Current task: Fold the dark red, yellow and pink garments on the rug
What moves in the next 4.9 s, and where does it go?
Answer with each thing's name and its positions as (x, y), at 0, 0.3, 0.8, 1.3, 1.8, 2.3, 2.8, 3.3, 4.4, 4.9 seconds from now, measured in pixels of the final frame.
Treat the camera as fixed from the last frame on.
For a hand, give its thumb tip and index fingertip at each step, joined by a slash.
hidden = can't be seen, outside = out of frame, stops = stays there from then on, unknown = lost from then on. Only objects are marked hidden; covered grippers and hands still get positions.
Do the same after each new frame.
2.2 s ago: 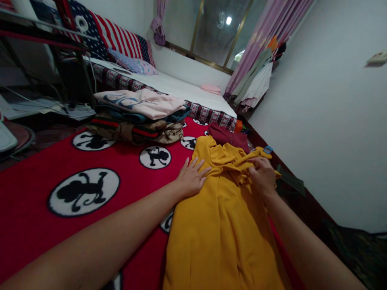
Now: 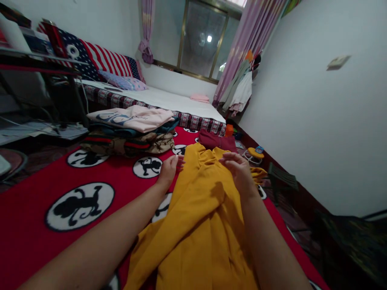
yellow long-sleeved shirt: (204, 222) (204, 220) (208, 226) (207, 217) (210, 219) (208, 221) (213, 222) (208, 219) (213, 222) (213, 224)
left hand: (179, 155)/(184, 158) (195, 171)/(191, 176) (201, 189)/(195, 189) (190, 156)/(199, 157) (200, 165)/(204, 163) (196, 195)/(209, 185) (208, 176)/(212, 177) (200, 181)/(203, 175) (193, 184)/(199, 182) (189, 179)/(197, 182)
right hand: (225, 162)/(224, 156) (213, 172)/(212, 169) (205, 193)/(199, 185) (210, 162)/(202, 166) (226, 156)/(226, 155) (211, 179)/(209, 162) (229, 167)/(220, 165) (217, 171)/(215, 173) (227, 257)/(221, 264) (219, 184)/(217, 179)

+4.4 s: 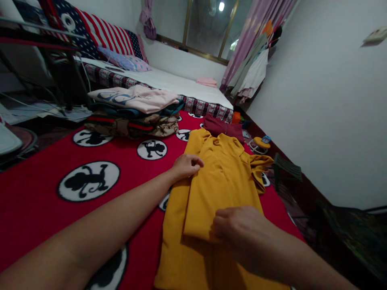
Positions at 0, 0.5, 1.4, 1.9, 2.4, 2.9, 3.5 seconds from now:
yellow long-sleeved shirt: (215, 203) (214, 205) (212, 203) (212, 206) (210, 198) (208, 197) (205, 194)
left hand: (197, 167)/(203, 166) (193, 162)/(200, 166) (204, 171)/(208, 172) (205, 160)/(206, 160) (203, 169)/(205, 163) (206, 171)/(203, 157) (196, 158)/(195, 151)
right hand: (227, 234)/(221, 239) (223, 168)/(221, 164) outside (216, 181)/(214, 172) (214, 150)/(213, 145) (195, 146)/(196, 139) (196, 137)/(205, 131)

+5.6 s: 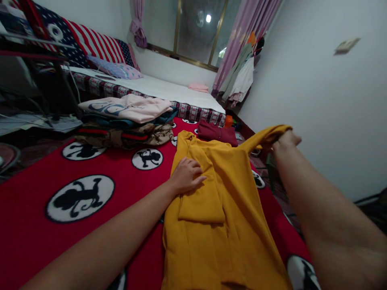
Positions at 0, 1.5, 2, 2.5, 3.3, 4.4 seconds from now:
yellow long-sleeved shirt: (215, 208) (204, 201) (201, 192) (203, 204) (197, 204) (199, 193)
left hand: (206, 178)/(202, 175) (186, 160)/(179, 165) (192, 169)/(185, 164) (185, 165)/(188, 161) (179, 130)/(183, 132) (212, 194)/(215, 181)
right hand: (270, 122)/(262, 121) (233, 182)/(232, 179) (215, 144)/(217, 141) (219, 175)/(223, 169) (224, 249)/(214, 232) (213, 140)/(214, 139)

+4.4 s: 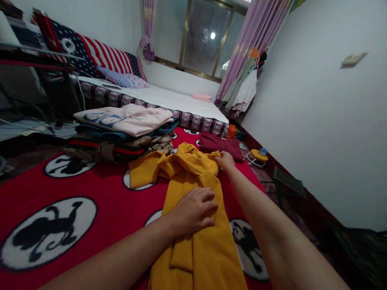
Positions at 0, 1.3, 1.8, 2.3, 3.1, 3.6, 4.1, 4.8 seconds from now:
yellow long-sleeved shirt: (198, 219) (193, 228) (190, 225) (192, 226) (196, 229) (198, 240) (196, 232) (198, 238)
left hand: (214, 226)/(218, 208) (159, 166)/(168, 151) (153, 164)/(153, 163) (133, 134)/(137, 129) (182, 191)/(190, 180) (182, 181)/(198, 175) (186, 199)/(196, 207) (193, 196)/(206, 199)
right hand: (217, 155)/(217, 153) (209, 167)/(207, 161) (200, 175)/(198, 169) (191, 182)/(190, 185) (203, 193)/(209, 171) (220, 218)/(219, 224) (202, 170)/(201, 164) (223, 192)/(210, 179)

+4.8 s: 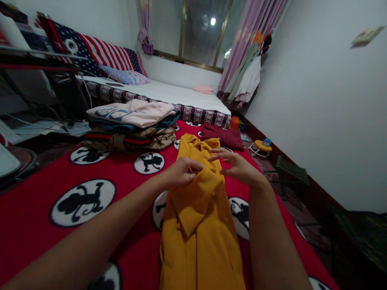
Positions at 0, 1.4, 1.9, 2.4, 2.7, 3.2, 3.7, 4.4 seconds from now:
yellow long-sleeved shirt: (200, 208) (199, 208) (200, 208) (200, 206) (200, 206) (200, 207) (201, 200) (201, 196)
left hand: (194, 176)/(206, 178) (188, 187)/(202, 184) (189, 209)/(191, 208) (193, 187)/(186, 186) (197, 173)/(196, 158) (202, 194)/(204, 193) (203, 180)/(206, 170) (204, 179)/(196, 163)
right hand: (220, 172)/(209, 161) (210, 196)/(207, 196) (209, 172)/(212, 169) (213, 175)/(208, 168) (212, 179)/(205, 172) (211, 185)/(212, 188) (211, 147)/(208, 145) (217, 142)/(216, 143)

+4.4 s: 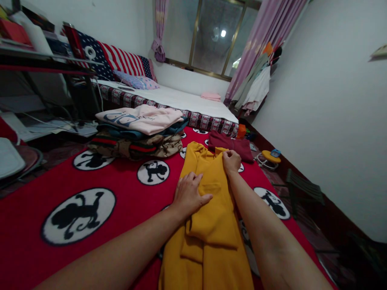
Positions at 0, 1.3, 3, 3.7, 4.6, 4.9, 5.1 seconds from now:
yellow long-sleeved shirt: (207, 213) (209, 247) (209, 177) (207, 195) (205, 189) (231, 132) (218, 177)
left hand: (211, 195)/(203, 175) (158, 279)/outside (195, 155)/(189, 155) (201, 190)/(203, 179) (201, 159)/(191, 145) unknown
right hand: (226, 153)/(224, 154) outside (230, 173)/(232, 169) (229, 183)/(225, 172) (222, 164)/(230, 158) (253, 139)/(260, 127) (244, 194)/(239, 179)

